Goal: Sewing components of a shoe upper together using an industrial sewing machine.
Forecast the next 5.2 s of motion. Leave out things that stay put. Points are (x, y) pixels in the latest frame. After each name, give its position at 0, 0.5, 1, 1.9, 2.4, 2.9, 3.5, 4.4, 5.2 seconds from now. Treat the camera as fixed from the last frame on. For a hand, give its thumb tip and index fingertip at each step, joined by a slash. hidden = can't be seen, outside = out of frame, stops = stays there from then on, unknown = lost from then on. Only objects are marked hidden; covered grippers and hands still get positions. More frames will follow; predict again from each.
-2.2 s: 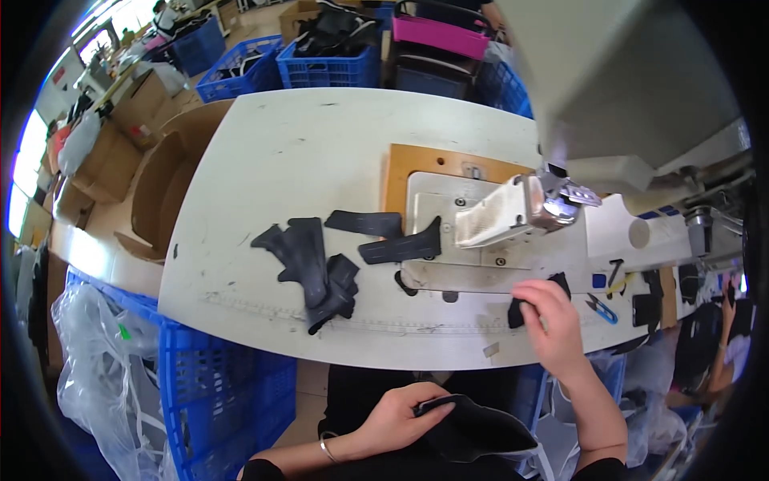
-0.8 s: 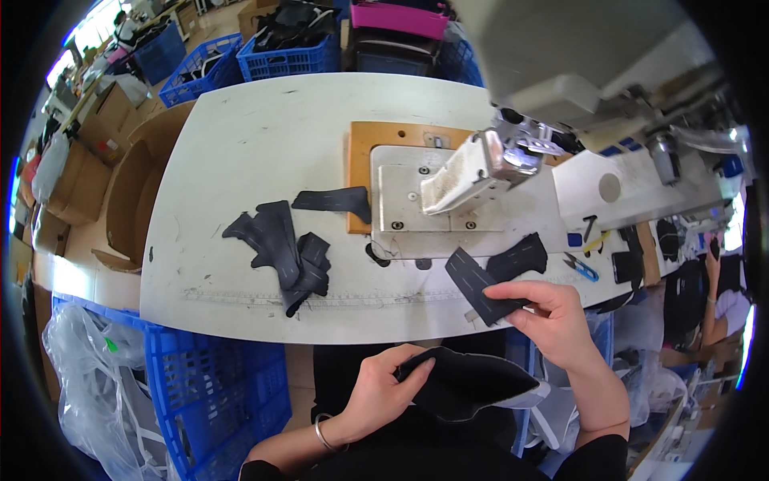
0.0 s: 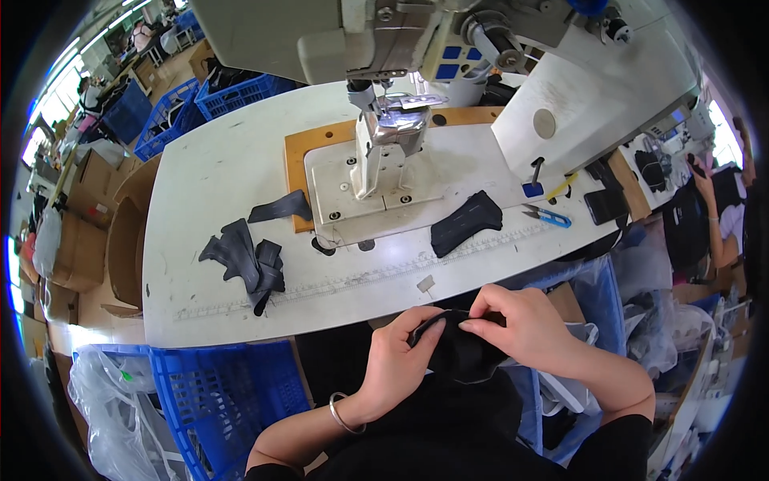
grey and black shoe upper: (466, 358) (468, 365) (492, 361) (487, 366) (493, 381) (491, 382) (500, 390) (479, 392) (476, 389)
black leather heel strip: (457, 329) (455, 345) (454, 355) (455, 361) (457, 348) (443, 372) (444, 354) (446, 351) (449, 345)
left hand: (441, 325)/(440, 317) (453, 334)/(450, 329) (448, 330)/(448, 326) (451, 332)/(449, 327) (457, 342)/(454, 336) (444, 344)/(441, 332) (460, 348)/(450, 331) (456, 332)/(452, 329) (446, 325)/(443, 320)
right hand: (467, 329)/(482, 323) (475, 336)/(489, 332) (511, 317)/(523, 313) (511, 345)/(522, 339) (467, 345)/(479, 320) (515, 298)/(521, 295) (483, 343)/(493, 330) (531, 305)/(544, 299) (500, 332)/(508, 316)

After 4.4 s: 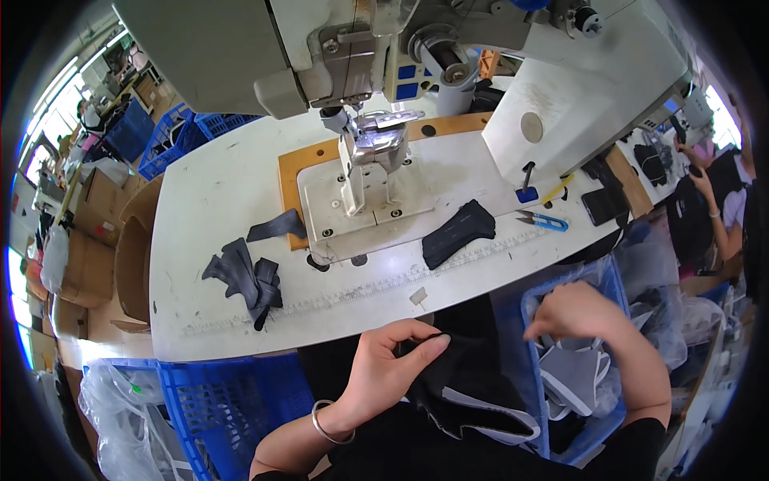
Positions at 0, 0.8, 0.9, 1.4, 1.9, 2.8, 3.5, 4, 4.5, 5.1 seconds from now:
grey and black shoe upper: (469, 403) (465, 400) (460, 397) (452, 395) (446, 396) (444, 405) (442, 390) (451, 387) (479, 348) (482, 313)
black leather heel strip: (442, 361) (439, 353) (442, 353) (443, 364) (446, 356) (436, 371) (432, 373) (434, 363) (430, 344) (420, 312)
left hand: (443, 344)/(441, 341) (433, 338)/(430, 333) (431, 343)/(429, 332) (428, 367)/(435, 352) (409, 369)/(425, 354) (408, 395)/(408, 379) (424, 361)/(431, 351) (437, 357)/(429, 348) (437, 308)/(430, 299) (432, 275)/(426, 268)
right hand: (525, 313)/(538, 305) (488, 343)/(495, 327) (482, 337)/(489, 318) (467, 354)/(464, 340) (497, 316)/(500, 318) (474, 365)/(476, 359) (451, 358)/(455, 356) (460, 353)/(466, 345) (481, 324)/(490, 311) (482, 288)/(484, 282)

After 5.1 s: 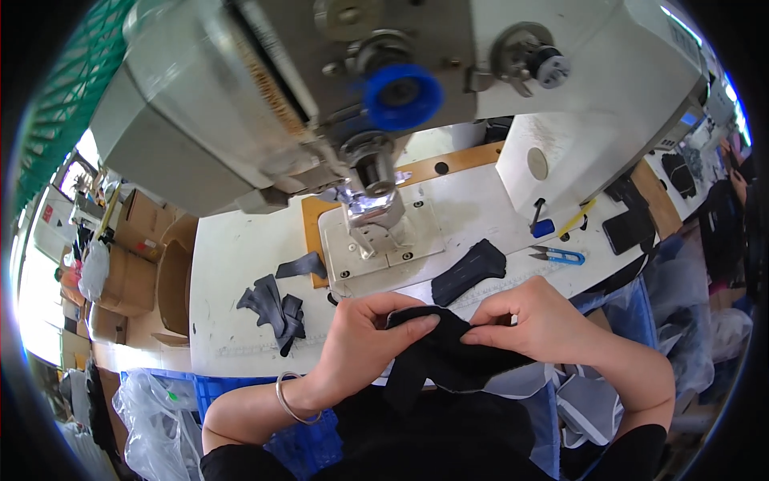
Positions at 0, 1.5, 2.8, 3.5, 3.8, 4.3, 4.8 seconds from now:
grey and black shoe upper: (471, 363) (387, 300) (386, 304) (358, 301) (349, 299) (350, 294) (357, 294)
black leather heel strip: (413, 358) (338, 281) (340, 275) (326, 248) (322, 243) (327, 244) (331, 244)
left hand: (427, 326)/(424, 317) (356, 244)/(357, 226) (355, 233)/(352, 221) (345, 212)/(350, 210) (334, 198)/(348, 196) (320, 211)/(346, 177) (324, 210)/(341, 178)
right hand: (470, 342)/(477, 334) (387, 281)/(398, 275) (386, 270)/(398, 278) (373, 257)/(383, 270) (370, 248)/(373, 260) stops

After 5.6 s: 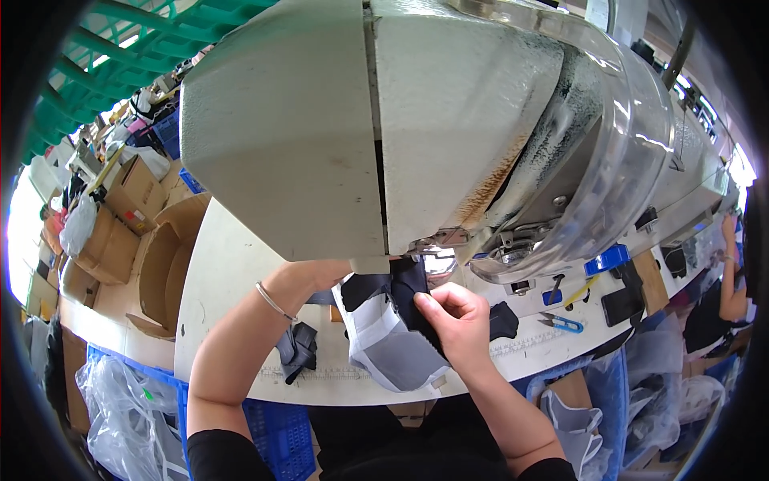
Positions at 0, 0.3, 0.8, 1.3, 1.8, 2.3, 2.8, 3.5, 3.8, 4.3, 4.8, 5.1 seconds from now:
grey and black shoe upper: (392, 337) (397, 334) (397, 341) (393, 334) (390, 328) (394, 317) (396, 317) (359, 366) (364, 372) (405, 351) (409, 351) (413, 365)
black leather heel strip: (377, 285) (384, 287) (375, 286) (372, 283) (362, 279) (350, 273) (354, 274) hidden hidden hidden hidden hidden
left hand: (393, 258)/(396, 231) (403, 272)/(404, 246) (402, 259)/(403, 252) (393, 253)/(399, 237) (361, 233)/(380, 207) (378, 227)/(393, 207) (383, 243)/(388, 227) (371, 419)/(386, 424) (384, 431)/(398, 437) (427, 405)/(393, 385) (398, 394)/(403, 376) (389, 385)/(401, 369)
right hand: (417, 295)/(416, 307) (415, 297)/(418, 304) (420, 299)/(419, 303) (421, 291)/(420, 298) (419, 282)/(423, 296) (426, 284)/(427, 293) (429, 281)/(435, 296) (426, 365)/(425, 350) (443, 372)/(438, 361) (451, 373)/(455, 363) (451, 384)/(457, 370) (433, 386)/(438, 369)

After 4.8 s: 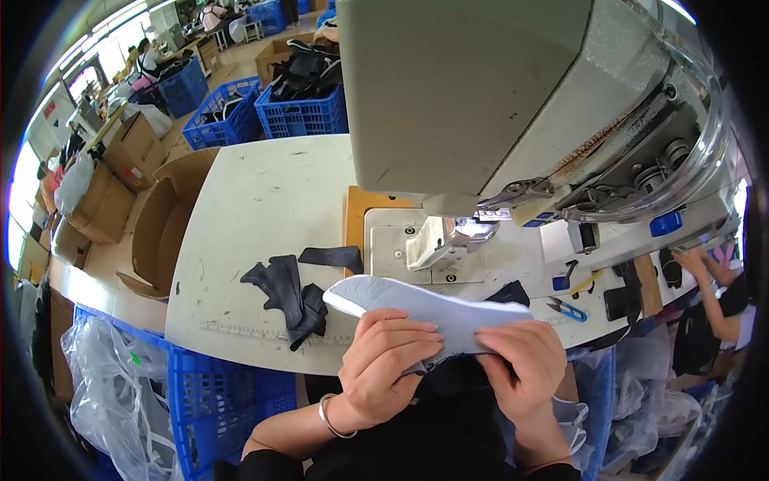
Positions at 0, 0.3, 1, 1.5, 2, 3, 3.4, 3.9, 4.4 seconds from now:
grey and black shoe upper: (439, 317) (442, 332) (427, 315) (414, 293) (418, 290) (427, 289) (428, 290) (425, 287) (422, 281)
black leather heel strip: hidden hidden (396, 268) (383, 252) (386, 253) (391, 252) (392, 252) (387, 251) (381, 243)
left hand: (421, 364)/(433, 343) (413, 353)/(432, 335) (426, 241)/(425, 230) (422, 238)/(413, 211) (430, 236)/(422, 214) (436, 199)/(441, 202) (436, 201)/(435, 199) (419, 199)/(427, 194) (421, 181)/(432, 176)
right hand: (477, 355)/(488, 339) (460, 356)/(468, 338) (443, 273)/(440, 273) (444, 251)/(459, 238) (444, 253)/(450, 247) (453, 254)/(453, 261) stops

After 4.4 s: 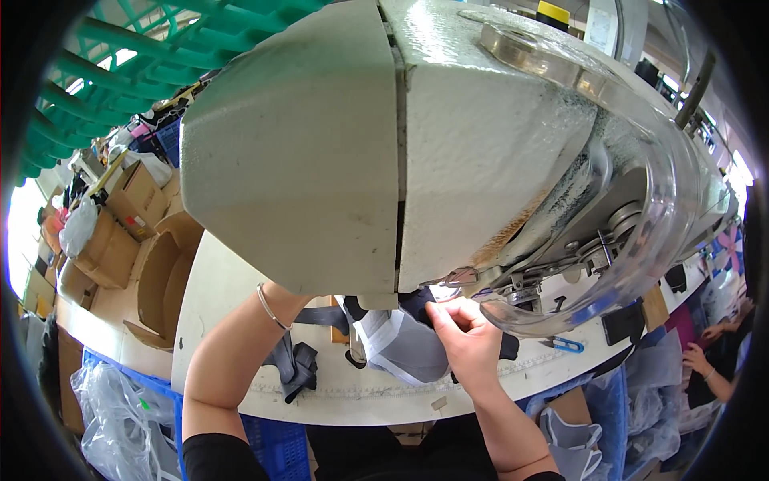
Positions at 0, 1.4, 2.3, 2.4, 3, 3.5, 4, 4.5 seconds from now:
grey and black shoe upper: (399, 340) (436, 433) (446, 446) (441, 440) (440, 442) (400, 375) (376, 378) (396, 401)
black leather heel strip: (357, 308) hidden (498, 399) (497, 398) (484, 393) (427, 408) (420, 408) (436, 429)
left hand: (388, 248)/(403, 237) (429, 390)/(433, 370) (451, 381)/(449, 382) (450, 383)/(447, 381) (437, 380)/(431, 362) (355, 424)/(377, 394) (380, 413)/(373, 397) (410, 428)/(413, 419)
right hand: (430, 309)/(433, 319) (452, 414)/(464, 374) (468, 426)/(477, 391) (469, 419)/(475, 391) (466, 414)/(466, 398) (407, 413)/(419, 406) (428, 413)/(430, 398) (445, 427)/(452, 416)

